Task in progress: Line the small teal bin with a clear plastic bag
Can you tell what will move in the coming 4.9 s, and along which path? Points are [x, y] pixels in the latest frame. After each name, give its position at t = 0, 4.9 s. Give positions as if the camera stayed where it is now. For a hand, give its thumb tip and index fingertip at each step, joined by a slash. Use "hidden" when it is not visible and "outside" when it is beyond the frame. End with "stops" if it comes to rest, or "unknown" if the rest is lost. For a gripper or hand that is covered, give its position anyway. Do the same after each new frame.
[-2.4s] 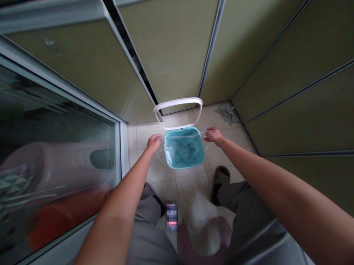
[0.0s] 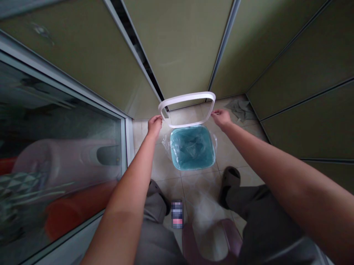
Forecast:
white hinged bin rim: [187, 110] [195, 169]
right hand: [211, 115]/[211, 115] [226, 171]/[216, 161]

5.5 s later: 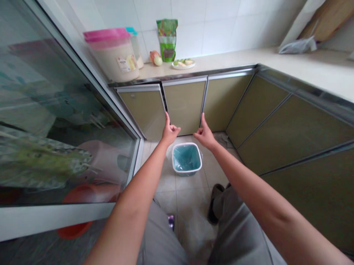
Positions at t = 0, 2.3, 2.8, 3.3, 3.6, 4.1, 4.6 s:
clear plastic bag: [186, 158] [186, 158] [186, 158] [186, 157] [185, 156] [184, 162] [201, 190]
white hinged bin rim: [186, 158] [183, 132] stops
left hand: [183, 127]/[167, 111] [169, 164]/[170, 161] [170, 164]/[168, 164] [172, 162]/[171, 163] [166, 159]/[164, 161] [165, 162]/[165, 160] [145, 191]/[152, 180]
right hand: [193, 134]/[201, 113] [192, 122]/[196, 124] [206, 128]/[208, 129] [201, 153]/[201, 155] [205, 149]/[207, 151] [208, 150]/[213, 154] [256, 193]/[261, 203]

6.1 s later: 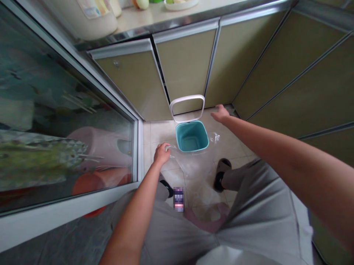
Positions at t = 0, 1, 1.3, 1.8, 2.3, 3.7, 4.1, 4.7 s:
white hinged bin rim: [187, 109] [187, 109] [187, 109] [187, 109] [187, 109] [187, 109] [191, 136] [187, 110]
left hand: [168, 149]/[169, 146] [176, 153]/[179, 150] [185, 159]/[185, 159] [192, 153]/[182, 159] [102, 79]/[156, 121] [168, 149]/[167, 149] unknown

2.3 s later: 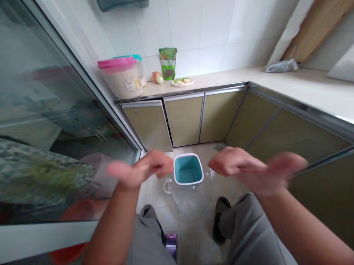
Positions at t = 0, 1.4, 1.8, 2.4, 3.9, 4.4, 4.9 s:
clear plastic bag: [190, 197] [190, 197] [190, 197] [190, 197] hidden [177, 86] [190, 201]
white hinged bin rim: [188, 169] [188, 169] [187, 166] [184, 143] stops
left hand: [142, 134]/[159, 151] [165, 177]/[164, 177] unknown
right hand: [255, 133]/[228, 154] [200, 181]/[196, 180] [201, 178]/[196, 179] [193, 136]/[192, 135] unknown

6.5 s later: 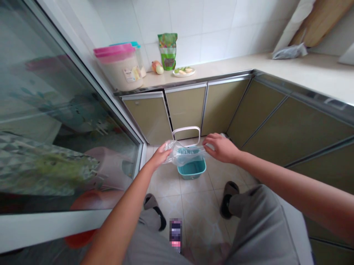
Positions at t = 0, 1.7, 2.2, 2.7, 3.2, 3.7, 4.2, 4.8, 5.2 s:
clear plastic bag: [187, 153] [189, 152] [187, 158] [189, 159] [190, 160] stops

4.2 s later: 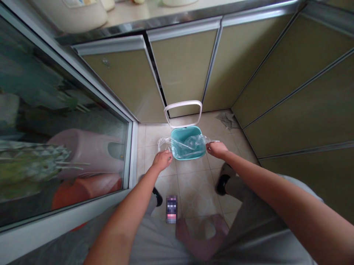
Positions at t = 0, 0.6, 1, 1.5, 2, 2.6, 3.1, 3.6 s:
left hand: [170, 159]/[172, 160] [170, 160]/[170, 161] [165, 150]/[164, 150] [169, 146]/[170, 143] [166, 141]/[167, 141] [167, 140]/[168, 141] [168, 138]/[168, 139] [168, 131]/[169, 132]
right hand: [208, 149]/[208, 151] [208, 154]/[208, 155] [212, 144]/[212, 144] [209, 148]/[201, 144] [208, 139]/[207, 135] [202, 141]/[202, 140] [202, 134]/[203, 135] [199, 126]/[200, 129]

